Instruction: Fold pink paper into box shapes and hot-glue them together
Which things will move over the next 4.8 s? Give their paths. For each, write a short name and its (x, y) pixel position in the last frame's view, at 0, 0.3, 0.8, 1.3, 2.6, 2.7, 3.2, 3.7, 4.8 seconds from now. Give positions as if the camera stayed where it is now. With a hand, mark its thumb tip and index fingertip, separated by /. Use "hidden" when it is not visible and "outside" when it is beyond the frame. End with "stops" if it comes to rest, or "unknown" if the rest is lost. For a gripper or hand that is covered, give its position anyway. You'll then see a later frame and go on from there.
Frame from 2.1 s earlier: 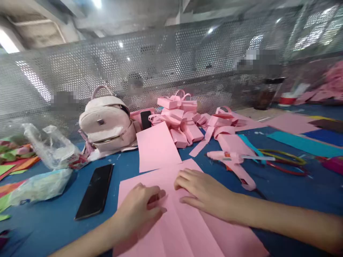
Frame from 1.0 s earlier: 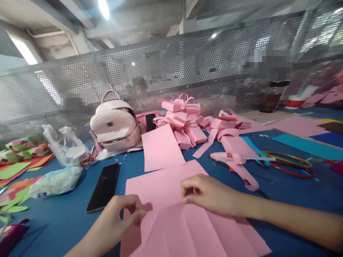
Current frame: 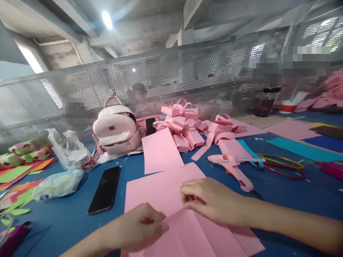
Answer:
creased pink paper sheet: (183, 233) (183, 235) (181, 226) (180, 230) (173, 227) (172, 227) (170, 234) (168, 210) (171, 208)
left hand: (175, 225)/(149, 238) (187, 214)/(161, 228) (156, 214)/(135, 229) (155, 216)/(139, 233) outside/(162, 200) outside/(160, 200) outside/(165, 202) (156, 205)/(156, 197) (168, 195)/(164, 182)
right hand: (189, 203)/(189, 210) (181, 210)/(181, 217) (199, 180)/(207, 186) (192, 193)/(199, 201) unknown

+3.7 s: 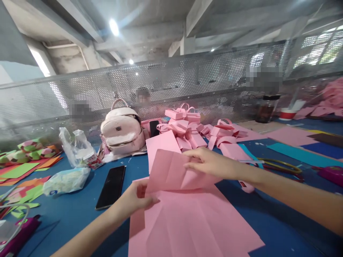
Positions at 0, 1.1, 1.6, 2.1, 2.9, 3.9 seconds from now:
creased pink paper sheet: (177, 203) (177, 206) (174, 194) (175, 202) (170, 209) (173, 208)
left hand: (166, 199)/(163, 194) (173, 194)/(169, 181) (167, 181)/(169, 183) (174, 210)/(178, 191) (168, 224)/(160, 189) (162, 221)/(161, 184)
right hand: (184, 165)/(192, 168) (187, 201)/(181, 199) (188, 189)/(180, 188) unknown

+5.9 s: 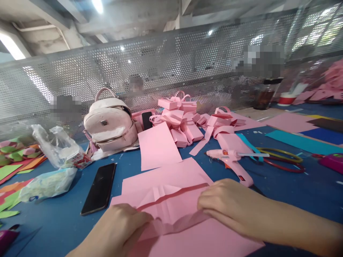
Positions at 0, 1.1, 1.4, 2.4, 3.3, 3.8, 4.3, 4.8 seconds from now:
creased pink paper sheet: (169, 209) (167, 203) (166, 200) (166, 218) (167, 216) (167, 206) (168, 196) (175, 194)
left hand: (143, 215)/(152, 215) (159, 240)/(171, 218) (159, 246)/(170, 220) (104, 239)/(98, 247) (148, 183)/(146, 182) (143, 178)/(144, 176) (143, 175)/(145, 173) (151, 171)/(152, 176)
right hand: (207, 205)/(211, 218) (192, 209)/(181, 206) (189, 253)/(180, 225) (234, 218)/(244, 237) (214, 235)/(221, 231) (195, 177)/(197, 145) (183, 169)/(179, 158) (183, 169)/(178, 162)

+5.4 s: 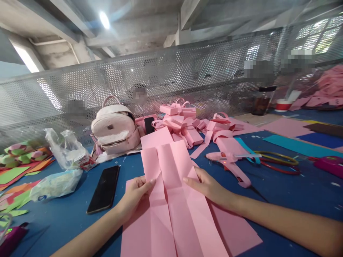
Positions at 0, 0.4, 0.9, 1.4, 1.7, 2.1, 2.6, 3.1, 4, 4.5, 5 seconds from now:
creased pink paper sheet: (176, 198) (175, 199) (172, 209) (172, 205) (174, 210) (175, 208) (176, 210) (175, 211) (177, 208) (172, 213) (171, 213)
left hand: (156, 179)/(153, 192) (157, 181)/(151, 192) (157, 188)/(156, 194) (158, 192)/(166, 187) (162, 195)/(168, 182) (165, 199)/(172, 182) (159, 220)/(171, 183) (165, 201)/(174, 183) (163, 196)/(173, 182) (161, 194)/(173, 200) (163, 193)/(174, 206)
right hand: (181, 175)/(181, 175) (182, 173)/(179, 156) (162, 190)/(158, 189) (162, 181)/(161, 186) (163, 193)/(161, 200) (161, 190)/(164, 195) (161, 186)/(154, 182) (162, 179)/(161, 186) (162, 173)/(162, 179) (164, 176)/(161, 187) (160, 183)/(160, 190)

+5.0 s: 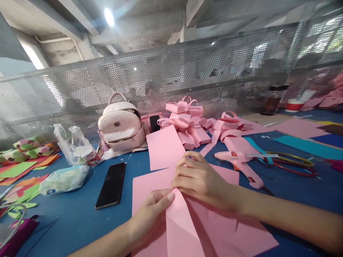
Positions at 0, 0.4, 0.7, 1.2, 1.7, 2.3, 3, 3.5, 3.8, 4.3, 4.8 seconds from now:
creased pink paper sheet: (188, 213) (182, 211) (177, 205) (159, 198) (165, 196) (158, 187) (161, 186) (157, 176) stops
left hand: (178, 191)/(190, 205) (161, 168)/(173, 167) (146, 161)/(151, 144) (129, 162)/(133, 139) (168, 196)/(173, 193) (173, 207)/(175, 188) (173, 202)/(180, 193) (168, 193)/(172, 190) (170, 197)/(175, 188) (172, 201)/(175, 193) (171, 205)/(174, 195)
right hand: (174, 182)/(174, 188) (178, 173)/(179, 178) (185, 170)/(185, 177) (185, 180)/(176, 173) (194, 194)/(186, 196) (194, 191)/(186, 192) (192, 188)/(185, 186) (191, 185)/(184, 187) (191, 185)/(184, 190) (194, 188)/(180, 187) (194, 191)/(172, 186)

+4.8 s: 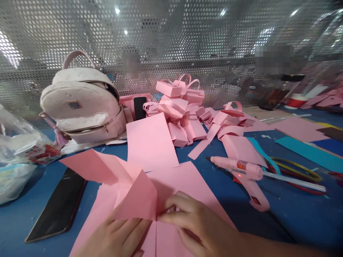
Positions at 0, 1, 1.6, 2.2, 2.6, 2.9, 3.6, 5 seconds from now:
creased pink paper sheet: (126, 200) (124, 205) (112, 206) (121, 206) (126, 205) (127, 187) (138, 172) (138, 217)
left hand: (143, 246)/(150, 221) (140, 243)/(149, 228) (127, 256)/(148, 234) outside/(146, 241) outside/(154, 233) (136, 255)/(152, 230) (117, 222)/(153, 192) outside
right hand: (181, 231)/(147, 224) (178, 231)/(146, 230) (180, 232)/(149, 233) (179, 232)/(152, 237) (178, 238)/(151, 246) (182, 232)/(159, 242) (188, 230)/(168, 247) (184, 228)/(184, 213)

